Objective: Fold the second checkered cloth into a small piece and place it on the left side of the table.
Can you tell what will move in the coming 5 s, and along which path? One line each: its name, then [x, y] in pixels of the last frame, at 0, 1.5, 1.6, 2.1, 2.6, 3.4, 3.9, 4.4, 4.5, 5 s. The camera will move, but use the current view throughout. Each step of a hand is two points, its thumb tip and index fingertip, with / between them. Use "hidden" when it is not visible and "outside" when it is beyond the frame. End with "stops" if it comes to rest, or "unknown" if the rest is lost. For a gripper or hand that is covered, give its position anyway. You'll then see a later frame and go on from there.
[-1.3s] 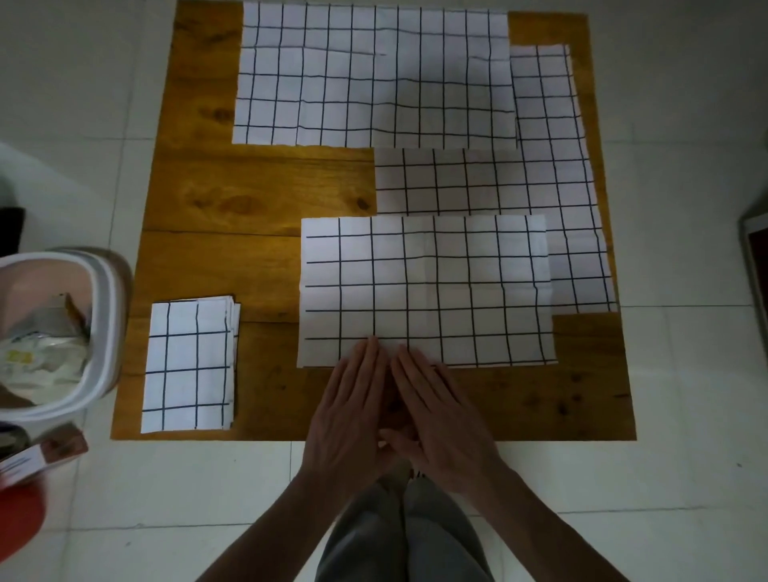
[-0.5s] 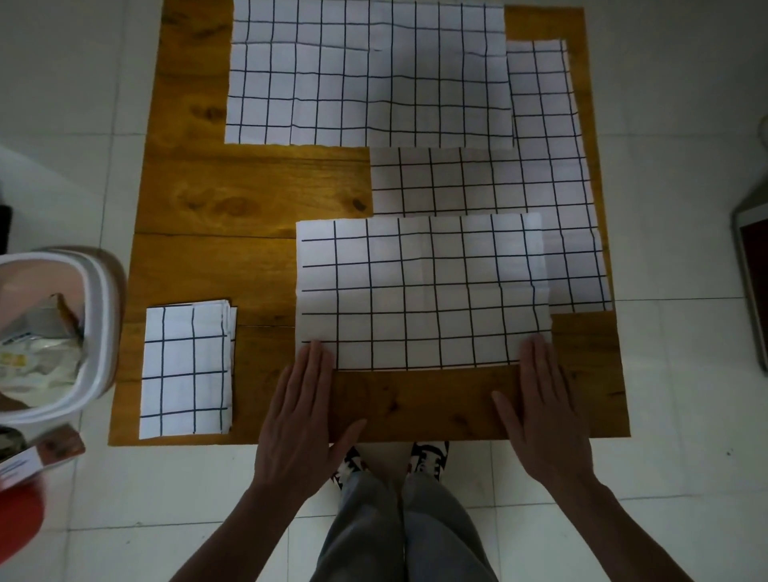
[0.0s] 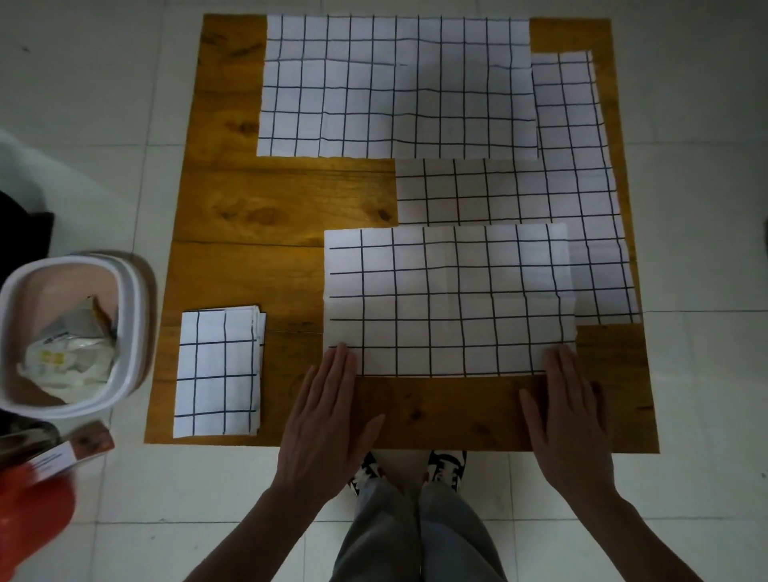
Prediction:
white checkered cloth: [449, 300] [443, 300] [442, 301] [444, 300] [447, 299] [398, 287] [380, 287] [377, 296] stops
left hand: [379, 411]/[349, 356] [444, 392]/[429, 341] [443, 392]/[429, 341] [445, 392]/[429, 341] [444, 391]/[429, 341] [423, 387]/[393, 336] [375, 391]/[330, 341] [355, 381]/[335, 342] [341, 380]/[333, 342] [364, 377]/[344, 339]
right hand: [526, 392]/[552, 353] [536, 355]/[563, 353] [535, 353]/[556, 355] [573, 339]/[570, 347] [580, 340]/[575, 350] [430, 329]/[441, 311] [357, 353]/[357, 337] [353, 367]/[357, 343] [389, 341]/[385, 325] [414, 334]/[419, 297]

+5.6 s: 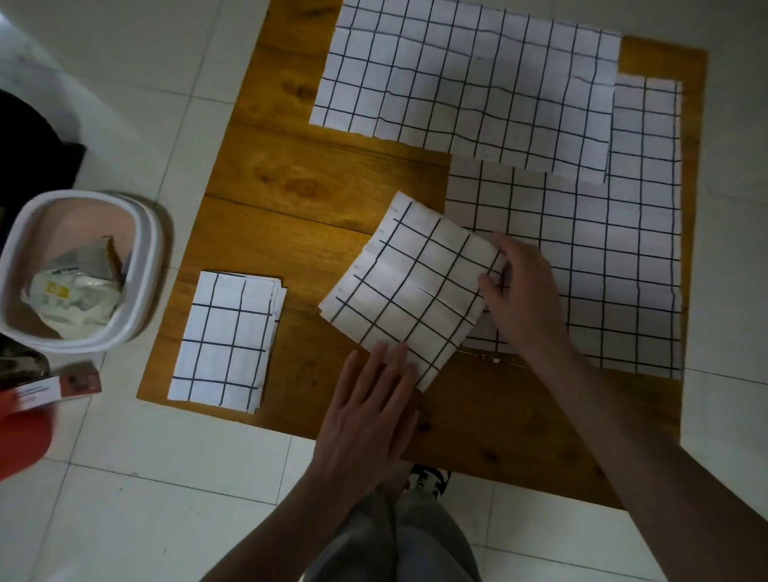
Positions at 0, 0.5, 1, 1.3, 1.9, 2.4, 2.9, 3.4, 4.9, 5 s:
white checkered cloth: [414, 288] [449, 276] [451, 274] [453, 276] [453, 276] [445, 294] [450, 304] stops
left hand: [415, 406]/[408, 363] [405, 368]/[386, 316] [439, 393]/[425, 341] [434, 392]/[424, 341] [428, 394]/[412, 337] [409, 405]/[403, 352] [412, 417]/[402, 362] [413, 420]/[403, 362] [420, 417]/[407, 362] [419, 415]/[408, 364]
right hand: [483, 275]/[493, 236] [519, 323]/[541, 297] [429, 384]/[443, 331] [440, 384]/[454, 331] [499, 374]/[525, 323] [498, 372]/[504, 335] [423, 413]/[438, 360] [487, 407]/[509, 361] [500, 368]/[504, 363] [498, 363]/[495, 356]

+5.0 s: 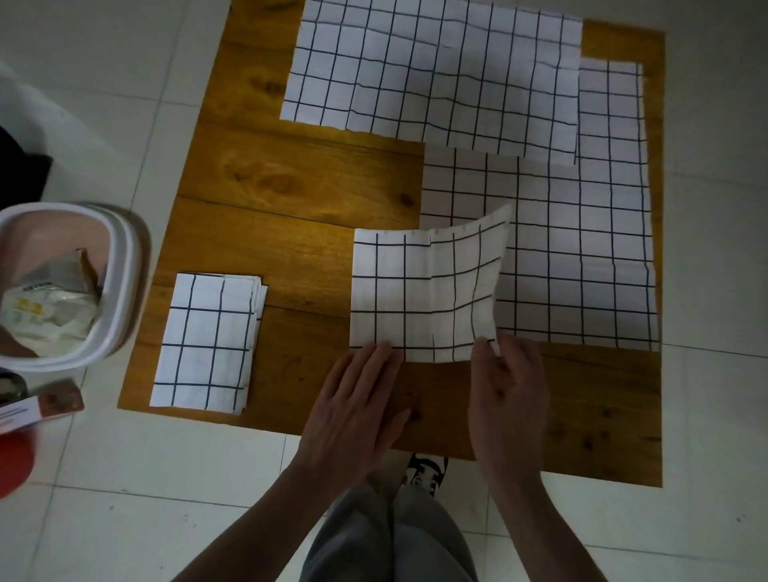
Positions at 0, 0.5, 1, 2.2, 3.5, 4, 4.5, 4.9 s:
white checkered cloth: [427, 294] [394, 276] [383, 280] [410, 306] [408, 307] [415, 327] [394, 339] [399, 344]
left hand: [406, 403]/[393, 353] [394, 391]/[375, 342] [366, 380]/[339, 333] [385, 350]/[367, 305] [377, 407]/[363, 355] [375, 370]/[369, 337] [374, 346]/[339, 327] [377, 344]/[337, 326]
right hand: [479, 344]/[476, 337] [394, 342]/[397, 309] [371, 357]/[372, 326] [444, 360]/[463, 323] [453, 377]/[475, 333] [420, 309]/[426, 261] [413, 315]/[426, 299] [412, 332]/[415, 326]

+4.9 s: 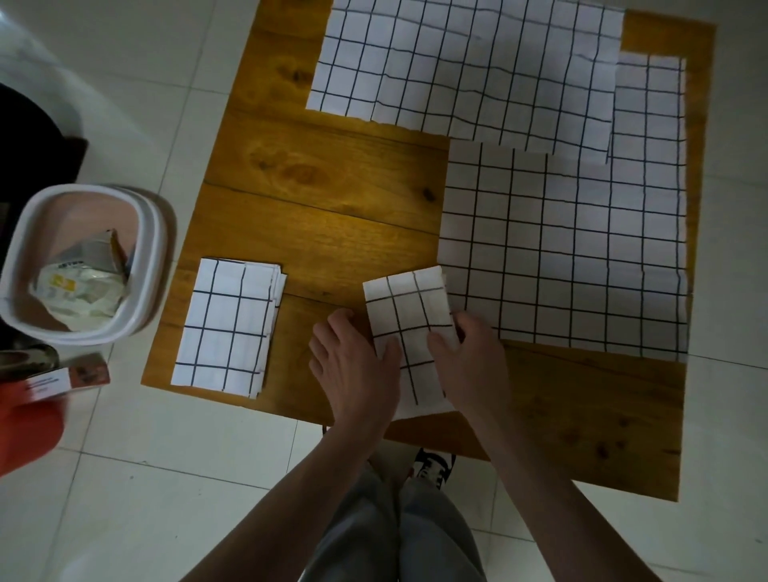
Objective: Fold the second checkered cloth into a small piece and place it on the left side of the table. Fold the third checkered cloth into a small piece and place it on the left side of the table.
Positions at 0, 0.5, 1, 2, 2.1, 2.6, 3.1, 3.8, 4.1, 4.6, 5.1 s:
white checkered cloth: [414, 340] [379, 354] [352, 349] [349, 333] stops
left hand: [392, 338]/[353, 318] [349, 362]/[360, 318] [344, 362]/[333, 316] [341, 400]/[322, 310] [359, 429]/[333, 298] unknown
right hand: [428, 329]/[431, 322] [393, 341]/[395, 345] [371, 341]/[378, 345] [427, 418]/[474, 318] [543, 495]/[630, 297] unknown

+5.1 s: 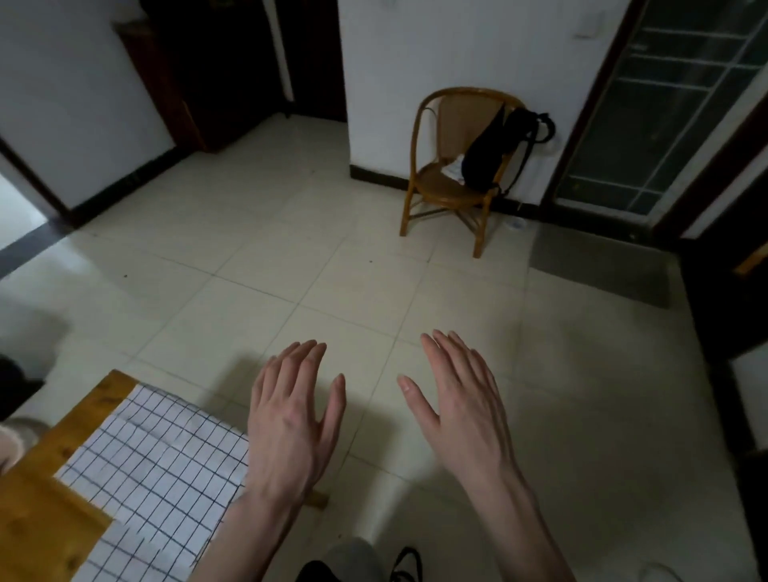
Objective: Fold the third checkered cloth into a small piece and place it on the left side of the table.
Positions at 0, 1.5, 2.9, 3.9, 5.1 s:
white checkered cloth: [162, 473] [162, 473] [162, 473] [162, 473] [145, 478]
left hand: [336, 379]/[321, 348] [207, 200]/[179, 203] [101, 329]/[79, 356] [125, 410]/[124, 432] [163, 441]/[163, 470]
right hand: [406, 376]/[425, 334] [235, 179]/[230, 169] [84, 298]/[41, 306] [99, 396]/[59, 423] [150, 441]/[119, 462]

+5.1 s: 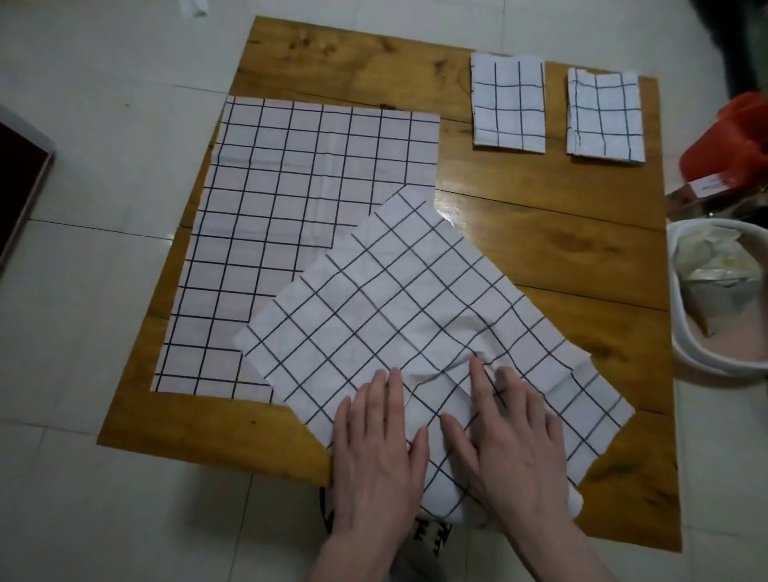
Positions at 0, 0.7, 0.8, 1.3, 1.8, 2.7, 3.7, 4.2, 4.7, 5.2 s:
white checkered cloth: [426, 354] [441, 367] [440, 367] [449, 371] [468, 396] [547, 243] [469, 351] [466, 351] stops
left hand: [420, 424]/[391, 373] [393, 389]/[389, 341] [392, 389]/[388, 344] [400, 382]/[395, 362] [409, 374]/[394, 370] [365, 172]/[367, 153] [343, 435]/[350, 403] [425, 496]/[423, 422] [408, 489]/[378, 416] [375, 489]/[348, 423]
right hand: [453, 417]/[486, 366] [470, 377]/[471, 348] [474, 371]/[470, 355] [476, 370]/[478, 365] [541, 391]/[534, 377] [767, 257]/[745, 218] [574, 470]/[572, 428] [418, 489]/[445, 423] [480, 490]/[510, 428] [541, 485]/[577, 436]

